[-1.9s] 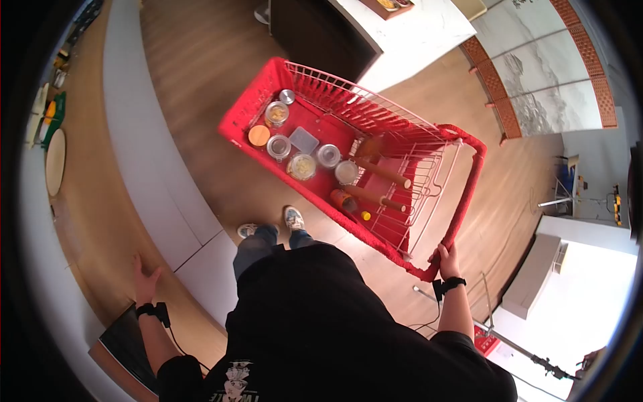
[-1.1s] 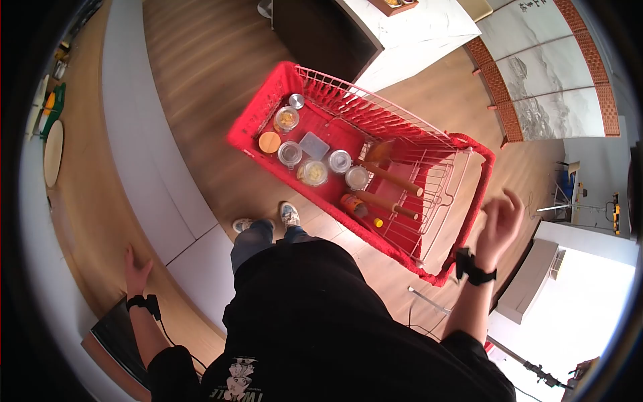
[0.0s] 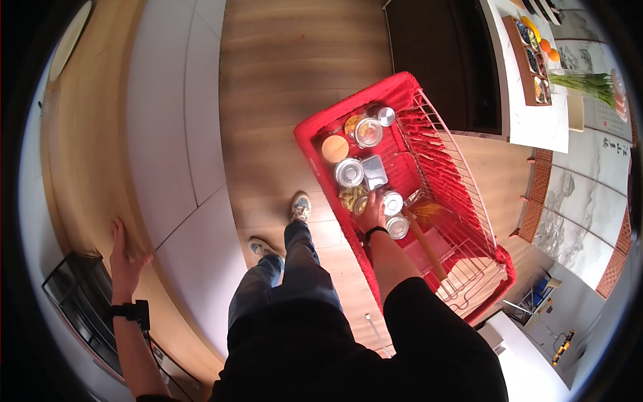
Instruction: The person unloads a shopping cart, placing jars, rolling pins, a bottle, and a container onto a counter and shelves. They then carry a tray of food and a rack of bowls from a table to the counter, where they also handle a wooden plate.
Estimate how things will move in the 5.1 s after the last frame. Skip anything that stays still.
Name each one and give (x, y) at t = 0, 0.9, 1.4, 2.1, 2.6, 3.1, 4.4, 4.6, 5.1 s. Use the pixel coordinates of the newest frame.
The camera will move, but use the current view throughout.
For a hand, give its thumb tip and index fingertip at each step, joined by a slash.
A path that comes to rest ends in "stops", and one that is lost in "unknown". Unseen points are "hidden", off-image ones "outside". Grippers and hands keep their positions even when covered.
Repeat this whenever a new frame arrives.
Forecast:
glass jar of pale garlic cloves: (355, 200) (306, 340) hidden hidden hidden hidden hidden hidden hidden
left hand: (147, 258)/(117, 217) (197, 386)/(126, 351) unknown
right hand: (352, 214)/(373, 191) outside unknown

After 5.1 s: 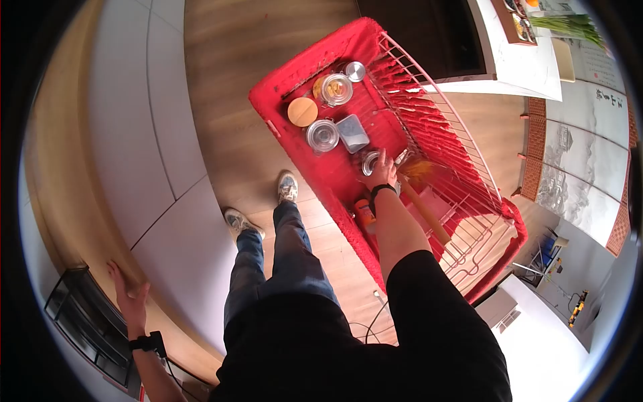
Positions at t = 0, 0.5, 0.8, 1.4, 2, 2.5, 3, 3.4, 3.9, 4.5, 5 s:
red shopping cart: (385, 156) (385, 156) (385, 156) (385, 156) (385, 156) (385, 156) (385, 156) (385, 156) (385, 156) (404, 234) (417, 226)
glass jar of red dates: (374, 163) (382, 164) (397, 165) (256, 386) hidden hidden hidden hidden hidden hidden hidden
left hand: (145, 284)/(112, 261) (144, 284)/(112, 262) (144, 286)/(111, 263) (202, 372)/(144, 341) unknown
right hand: (359, 179)/(386, 149) (365, 168)/(393, 153) (386, 172)/(419, 153) (289, 383)/(261, 382) unknown

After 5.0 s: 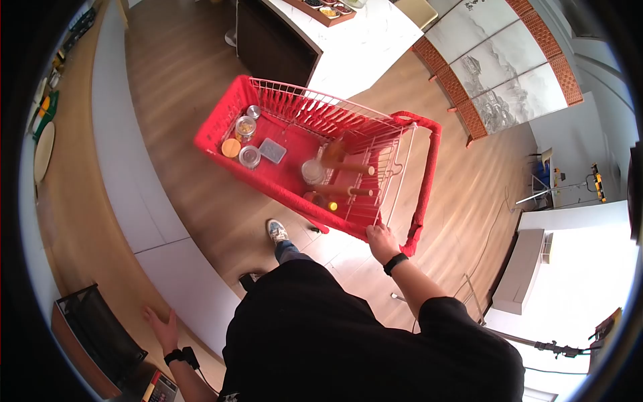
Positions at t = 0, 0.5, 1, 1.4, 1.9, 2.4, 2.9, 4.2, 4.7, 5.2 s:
red shopping cart: (316, 161) (308, 149) stops
wooden rolling pin with handles: (344, 190) (344, 190) (331, 190) (336, 189) (358, 178) (292, 125) (111, 198) (78, 231) stops
plain tapered wooden rolling pin: (349, 167) (344, 163) (336, 173) (338, 172) (356, 162) (303, 105) (118, 168) (80, 207) (77, 220) (76, 224)
right hand: (370, 236)/(371, 235) (355, 180)/(356, 165) (342, 191)/(345, 186) (355, 189)/(343, 178) (392, 177)/(376, 163) (359, 156)/(348, 122) (176, 203)/(145, 171) (98, 238)/(92, 217) (96, 250)/(88, 227) (92, 250)/(85, 228)

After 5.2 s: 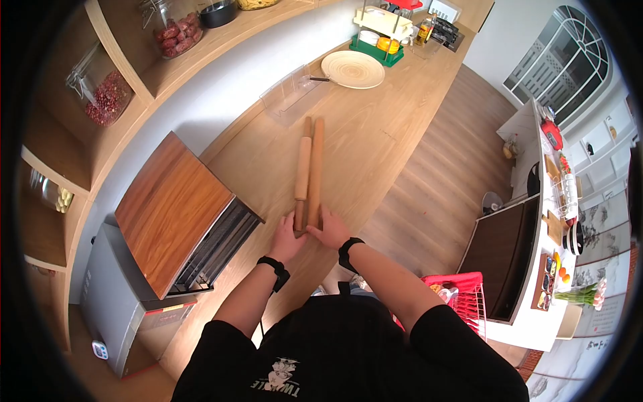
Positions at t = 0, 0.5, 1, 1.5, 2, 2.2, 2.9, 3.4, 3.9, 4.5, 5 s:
sauce bottle with yellow cap and orange label: (408, 378) (408, 378) (408, 378) (408, 378) (408, 378) (406, 369) (417, 378) (450, 363) outside outside hidden
left hand: (306, 233)/(294, 210) (306, 236)/(291, 212) (299, 265)/(286, 239) (303, 281)/(293, 252) (300, 280)/(292, 256) (293, 278)/(284, 253) (295, 278)/(288, 254) (401, 366)/(422, 340) (345, 399)/(357, 392) outside unknown
right hand: (308, 227)/(324, 203) (313, 235)/(325, 217) (415, 318)/(418, 315) (427, 368)/(430, 366) (437, 363)/(441, 364) (413, 371)/(418, 371) (425, 387)/(424, 388) (463, 383)/(467, 382) outside outside/(197, 391) outside/(187, 396)

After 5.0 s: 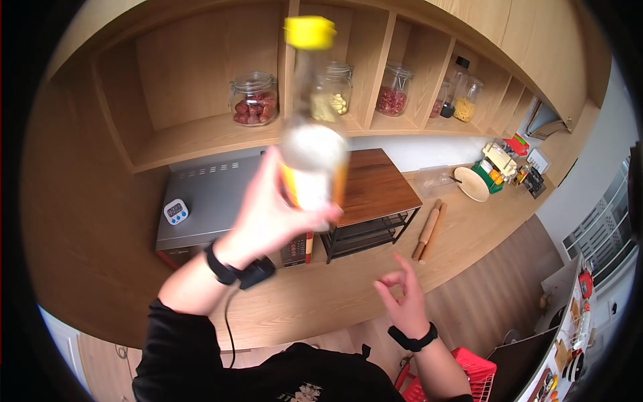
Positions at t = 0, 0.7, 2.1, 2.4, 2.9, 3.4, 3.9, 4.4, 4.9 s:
red shopping cart: (464, 379) (464, 379) outside outside outside outside stops
sauce bottle with yellow cap and orange label: (312, 156) (199, 94) hidden hidden hidden hidden hidden hidden (232, 89)
glass jar of white grains: outside outside outside outside outside outside outside outside (438, 381)
left hand: (336, 211)/(308, 156) (214, 104)/(191, 89) (331, 326)/(350, 302) (352, 318)/(372, 295) (364, 309)/(384, 288) (364, 305)/(385, 285) (361, 309)/(383, 289) (366, 317)/(382, 295) (425, 384)/(466, 353)
right hand: (372, 291)/(392, 260) (412, 336)/(411, 338) outside outside outside outside outside outside (445, 390)/(483, 363)

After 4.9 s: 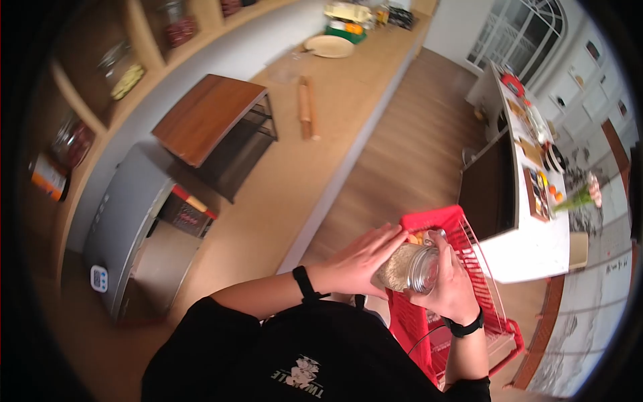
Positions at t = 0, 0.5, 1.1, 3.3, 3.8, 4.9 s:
glass jar of white grains: (407, 268) (215, 218) (96, 197) hidden hidden hidden
left hand: (387, 290)/(405, 232) (238, 258)/(194, 192) (118, 210)/(90, 195) (130, 214)/(115, 202) (403, 279)/(408, 267) (417, 276)/(417, 253)
right hand: (414, 288)/(438, 233) (284, 260)/(306, 182) (323, 261)/(328, 239) (429, 312)/(431, 307) (465, 311)/(473, 318) (461, 308)/(465, 321)

